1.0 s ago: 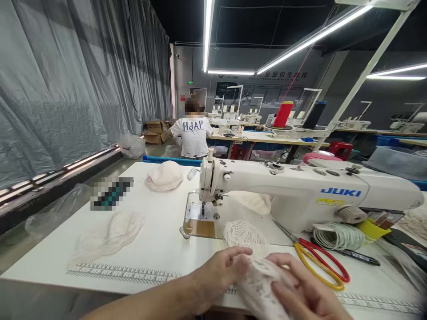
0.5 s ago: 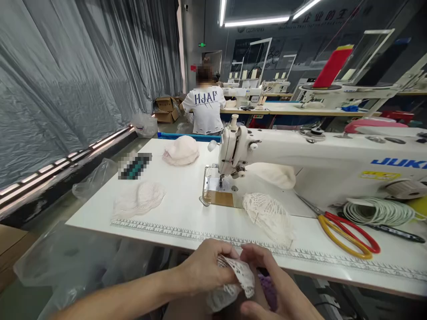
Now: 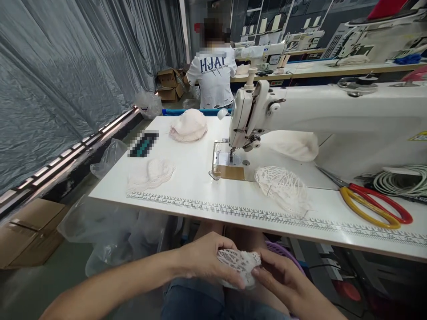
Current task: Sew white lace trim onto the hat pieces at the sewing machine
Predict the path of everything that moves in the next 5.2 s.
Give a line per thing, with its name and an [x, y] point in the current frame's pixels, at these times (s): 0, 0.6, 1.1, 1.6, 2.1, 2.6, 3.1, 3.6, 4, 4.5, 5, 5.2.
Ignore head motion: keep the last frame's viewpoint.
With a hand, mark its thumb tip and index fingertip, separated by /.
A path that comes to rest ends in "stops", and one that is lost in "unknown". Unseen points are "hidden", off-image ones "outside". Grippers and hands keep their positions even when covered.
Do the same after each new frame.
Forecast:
white lace-trimmed mesh hat piece: [239, 266] [242, 269] [243, 268] [219, 221] [234, 193] [237, 206] [243, 204] [237, 186] [229, 181] [233, 178] [237, 169] [237, 169]
left hand: [248, 290]/[239, 269] [247, 287]/[242, 271] [222, 244]/[233, 271] [195, 202]/[187, 215] [237, 179]/[226, 180] [242, 202]/[234, 194] [237, 188]/[236, 188] [239, 171]/[238, 171] [227, 164]/[230, 163] [232, 169]/[227, 170] [236, 172]/[230, 173] [239, 191]/[229, 179]
right hand: [249, 268]/[251, 277] [246, 271]/[245, 270] [267, 257]/[247, 233] [229, 221]/[227, 222] [235, 175]/[234, 175] [239, 185]/[253, 197] [251, 184]/[253, 189] [255, 172]/[249, 173] [238, 181]/[235, 175] [238, 175]/[237, 167] [241, 176]/[237, 173] [239, 187]/[238, 181]

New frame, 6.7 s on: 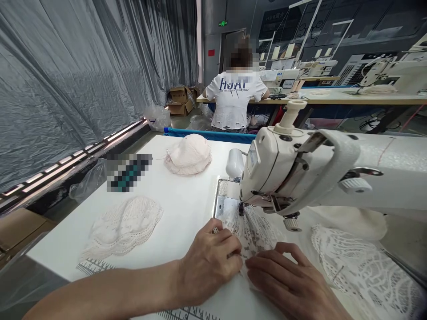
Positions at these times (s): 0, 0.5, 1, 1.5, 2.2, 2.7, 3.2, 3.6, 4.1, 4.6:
white lace-trimmed mesh hat piece: [250, 237] [250, 236] [250, 232] [238, 207] [237, 207] [236, 204] [225, 192] [199, 252] [189, 282] [193, 278]
left hand: [236, 248]/[234, 262] [234, 246]/[236, 258] [243, 253]/[237, 259] [243, 232]/[238, 226] [234, 227]/[234, 232] [235, 226]/[232, 227] [226, 209]/[226, 218] [197, 286]/[195, 300] [234, 257]/[261, 251] [221, 234]/[233, 230]
right hand: [262, 271]/[253, 281] [259, 271]/[251, 281] [253, 307]/[245, 264] [247, 259]/[246, 219] [246, 270]/[246, 233] [248, 265]/[247, 232] [248, 250]/[250, 227] [252, 287]/[236, 274] [265, 293]/[242, 281] [260, 271]/[243, 266]

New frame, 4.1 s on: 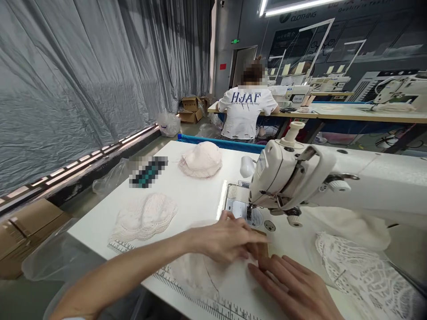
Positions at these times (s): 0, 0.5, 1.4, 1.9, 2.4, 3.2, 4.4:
white lace-trimmed mesh hat piece: [204, 267] [206, 265] [212, 257] [221, 241] [227, 214] [224, 202] [224, 201]
left hand: [243, 250]/[268, 245] [231, 230]/[242, 228] [232, 222]/[241, 225] [234, 226]/[231, 234] unknown
right hand: [271, 279]/[250, 270] [267, 263]/[251, 259] [267, 256]/[248, 255] [267, 253]/[249, 246] [259, 245]/[250, 230] stops

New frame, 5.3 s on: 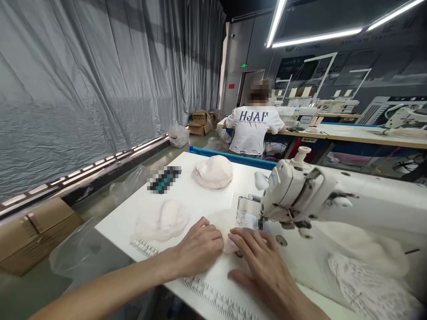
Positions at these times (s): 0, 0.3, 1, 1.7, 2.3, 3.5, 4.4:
white lace-trimmed mesh hat piece: [225, 231] outside outside outside outside [223, 264] [249, 254]
left hand: [218, 246]/[216, 254] outside outside outside outside [254, 254]/[249, 251] [254, 235]/[254, 240]
right hand: [235, 264]/[232, 248] outside outside outside outside [261, 267]/[278, 298] [277, 271]/[259, 251]

